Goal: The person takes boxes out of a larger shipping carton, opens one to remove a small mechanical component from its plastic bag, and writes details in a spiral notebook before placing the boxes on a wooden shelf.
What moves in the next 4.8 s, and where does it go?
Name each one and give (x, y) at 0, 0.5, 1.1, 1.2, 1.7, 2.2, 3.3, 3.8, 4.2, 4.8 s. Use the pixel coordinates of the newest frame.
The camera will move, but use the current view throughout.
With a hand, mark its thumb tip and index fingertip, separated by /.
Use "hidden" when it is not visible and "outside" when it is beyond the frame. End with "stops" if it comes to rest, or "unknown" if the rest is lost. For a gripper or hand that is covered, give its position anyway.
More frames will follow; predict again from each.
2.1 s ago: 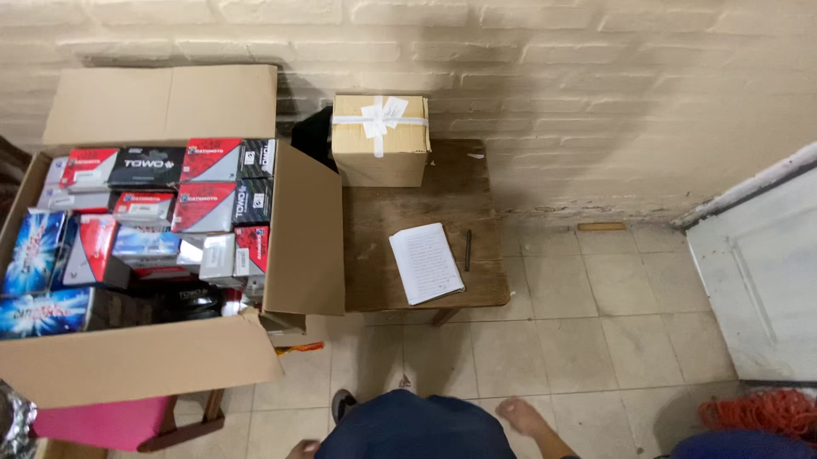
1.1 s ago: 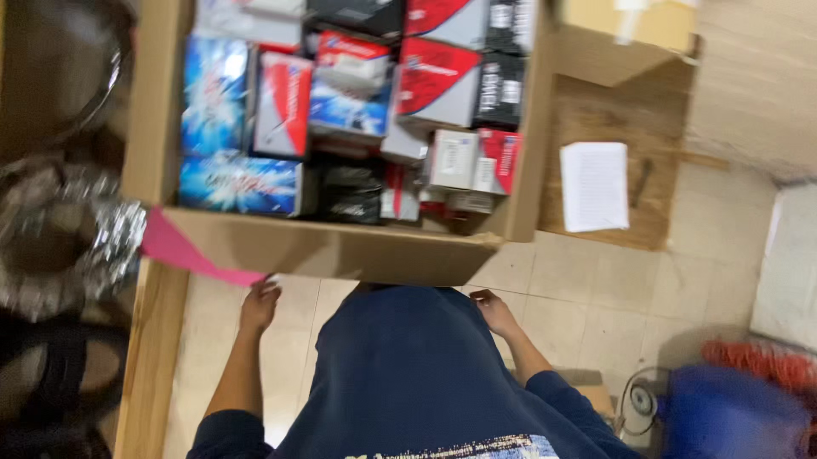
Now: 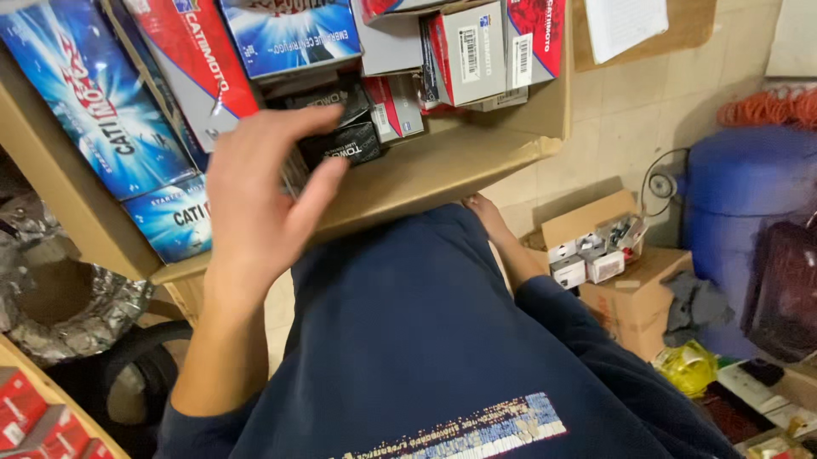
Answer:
small grey and red Catimoto box: (470, 56) (470, 56) (472, 55) (470, 58) (479, 75) (508, 162) (716, 189) (776, 142) (810, 64) outside
left hand: (329, 152)/(329, 120) (442, 132)/outside (446, 113)/outside (449, 112)/(461, 4) (510, 129)/(451, 23) (550, 195)/(481, 129) (722, 227)/(722, 167) (782, 168)/(747, 104) (797, 69)/(797, 24) outside
right hand: (463, 201)/(463, 208) (465, 187)/(462, 187) (501, 160)/(493, 151) (506, 156)/(497, 149) (512, 154)/(511, 153) (623, 138)/(624, 102) (723, 228)/(739, 153) (787, 175)/(813, 108) (813, 96)/outside outside

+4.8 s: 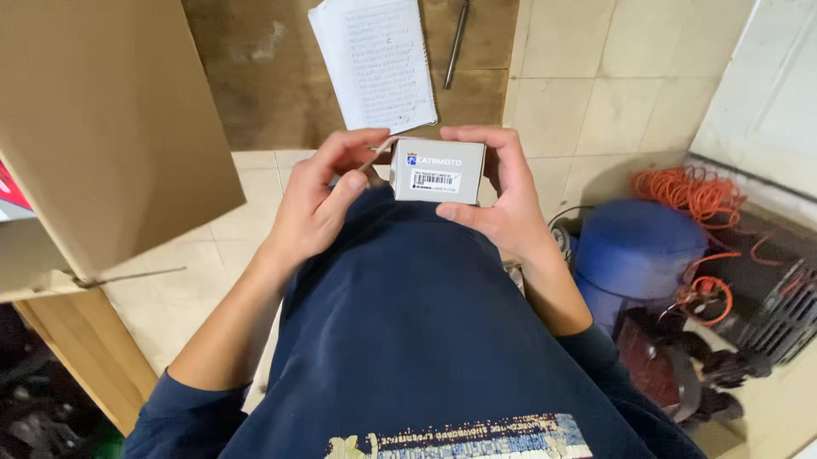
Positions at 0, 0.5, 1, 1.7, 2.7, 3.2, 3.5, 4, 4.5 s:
small grey and red Catimoto box: (437, 171) (458, 157) (399, 198) (385, 184) (383, 187) (389, 162) (387, 163) (383, 160) (394, 158)
metal component in clear plastic bag: hidden hidden hidden hidden hidden hidden hidden (367, 153) (396, 157)
left hand: (367, 174)/(386, 132) (383, 170)/(359, 160) (355, 207)/(378, 164) (351, 196)/(366, 141) (344, 225)/(356, 132) (372, 183)/(338, 141) (370, 182)/(346, 145) (385, 186)/(355, 128) (406, 195)/(379, 127)
right hand: (436, 216)/(463, 138) (460, 201)/(478, 123) (417, 237)/(422, 162) (396, 230)/(407, 152) (392, 225)/(403, 153) (384, 196)/(410, 148) (378, 195)/(419, 152) (376, 198)/(437, 163) (383, 186)/(409, 133)

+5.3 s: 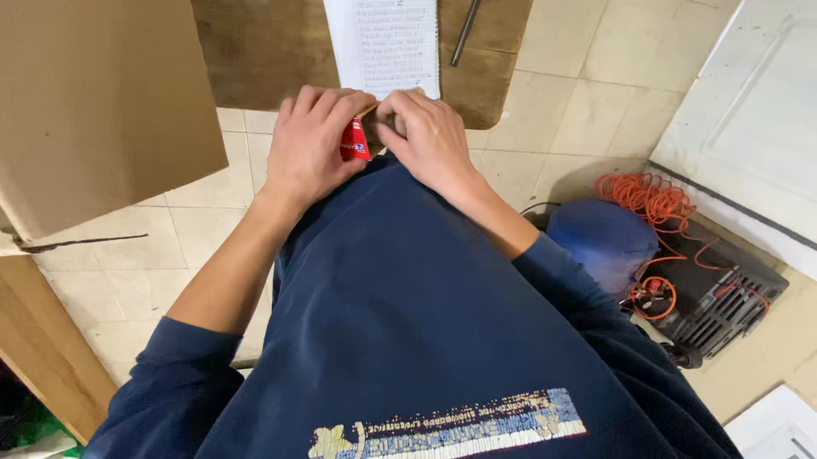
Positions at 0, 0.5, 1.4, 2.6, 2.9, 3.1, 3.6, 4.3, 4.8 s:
small grey and red Catimoto box: (356, 135) (356, 122) (358, 109) (279, 59) stops
metal component in clear plastic bag: (396, 122) (387, 119) (442, 94) (485, 88) (472, 100) (465, 104) (432, 133) stops
white spiral notebook: (384, 37) (384, 37) (384, 37) (384, 37) (384, 37) (384, 37) (384, 37) (384, 37) (377, 68)
left hand: (358, 162)/(370, 103) (366, 153)/(363, 89) (364, 147)/(352, 79) (329, 114)/(260, 65) (335, 146)/(304, 106) (365, 151)/(357, 130) (413, 152)/(406, 158) (400, 136)/(391, 112) (360, 115)/(346, 77)
right hand: (377, 133)/(384, 121) (418, 97)/(425, 105) (467, 71)/(457, 81) (497, 63)/(469, 64) (483, 69)/(464, 96) (469, 86)/(464, 103) (441, 112)/(425, 109) (447, 91)/(445, 97) (427, 91)/(437, 103)

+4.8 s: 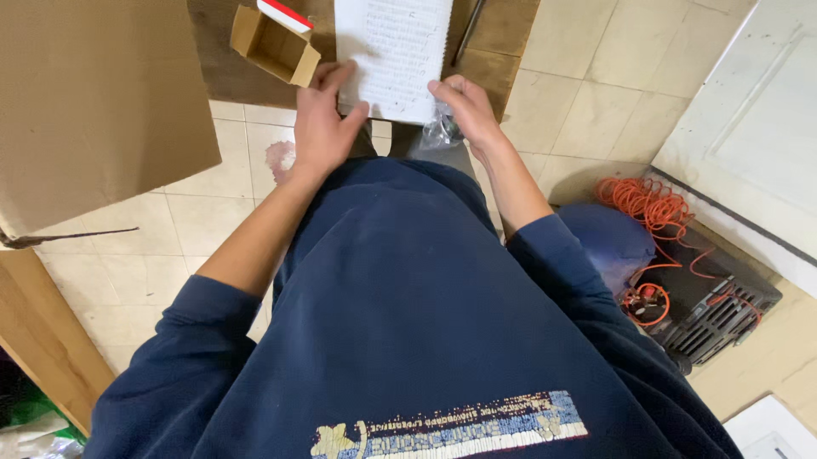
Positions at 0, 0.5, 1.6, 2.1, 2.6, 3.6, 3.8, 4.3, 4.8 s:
metal component in clear plastic bag: (442, 129) (398, 145) (434, 128) (446, 149) (460, 141) (446, 157) stops
white spiral notebook: (389, 51) (386, 54) (391, 51) (417, 59) (428, 48) (429, 54) (426, 55) (428, 57) (434, 56)
left hand: (365, 104)/(352, 65) (376, 126)/(385, 86) (361, 93)/(370, 101) (400, 126)/(407, 85) (413, 110)/(401, 115) (366, 106)/(362, 103) (356, 116)/(346, 117) (348, 103)/(344, 110) (390, 121)/(377, 81)
right hand: (433, 82)/(443, 96) (378, 145)/(373, 119) (424, 101)/(445, 80) (443, 111)/(437, 116) (472, 92)/(451, 109) (443, 114)/(445, 115) (434, 117)/(439, 114) stops

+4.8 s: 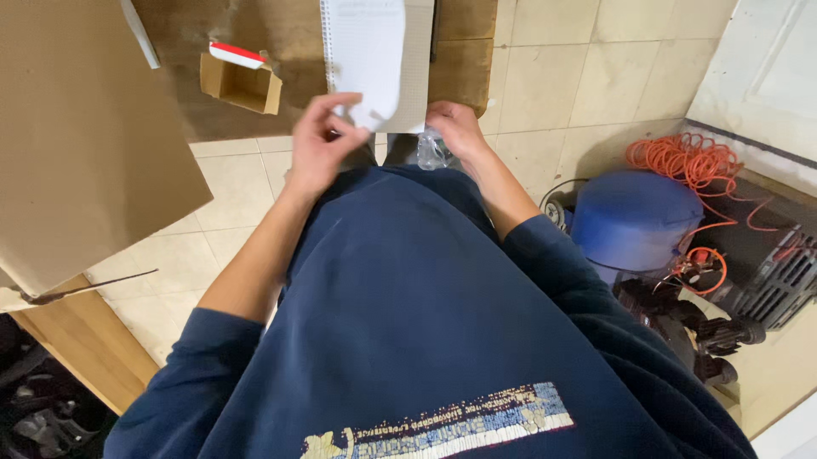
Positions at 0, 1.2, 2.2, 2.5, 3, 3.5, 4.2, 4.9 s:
metal component in clear plastic bag: (433, 150) (421, 125) (434, 135) (476, 144) (490, 138) (490, 141) (490, 141) (463, 145)
white spiral notebook: (378, 59) (351, 50) (348, 58) (388, 60) (394, 64) (394, 63) (394, 69) (382, 67)
left hand: (363, 129)/(343, 93) (385, 146)/(391, 118) (412, 162)/(403, 102) (405, 165)/(415, 119) (332, 129)/(336, 103) (353, 114)/(350, 117) (427, 156)/(443, 137) (397, 161)/(378, 100)
right hand: (419, 118)/(418, 112) (403, 83)/(402, 69) (433, 84)/(419, 75) (456, 95)/(450, 92) (478, 104)/(491, 116) (480, 104)/(488, 116) (477, 113)/(483, 119) (443, 108)/(466, 115)

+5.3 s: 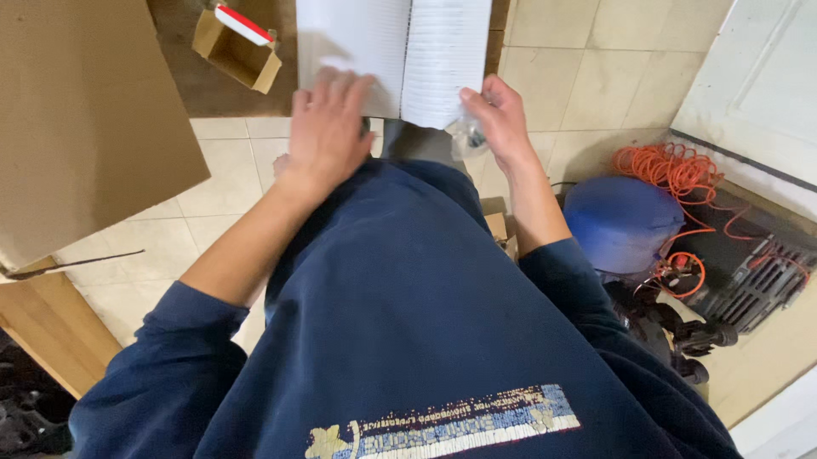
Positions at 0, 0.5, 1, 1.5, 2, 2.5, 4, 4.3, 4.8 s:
metal component in clear plastic bag: (467, 136) (392, 159) (428, 139) (409, 141) (417, 137) (376, 136) (421, 117) (425, 108) (433, 106)
white spiral notebook: (398, 56) (360, 51) (352, 51) (351, 58) (360, 54) (392, 41) (367, 39) stops
left hand: (378, 135)/(374, 79) (358, 138)/(332, 114) (315, 97)/(311, 109) (308, 104)/(300, 110) (314, 105)/(308, 110) (347, 70)/(378, 72) (327, 99)/(311, 63) (324, 91)/(302, 60) (333, 72)/(312, 78)
right hand: (459, 93)/(466, 97) (368, 131)/(365, 104) (418, 97)/(421, 87) (392, 97)/(396, 100) (401, 93)/(413, 100) (349, 108)/(365, 94) (410, 70)/(417, 49) (414, 64)/(421, 39) (425, 63)/(426, 29)

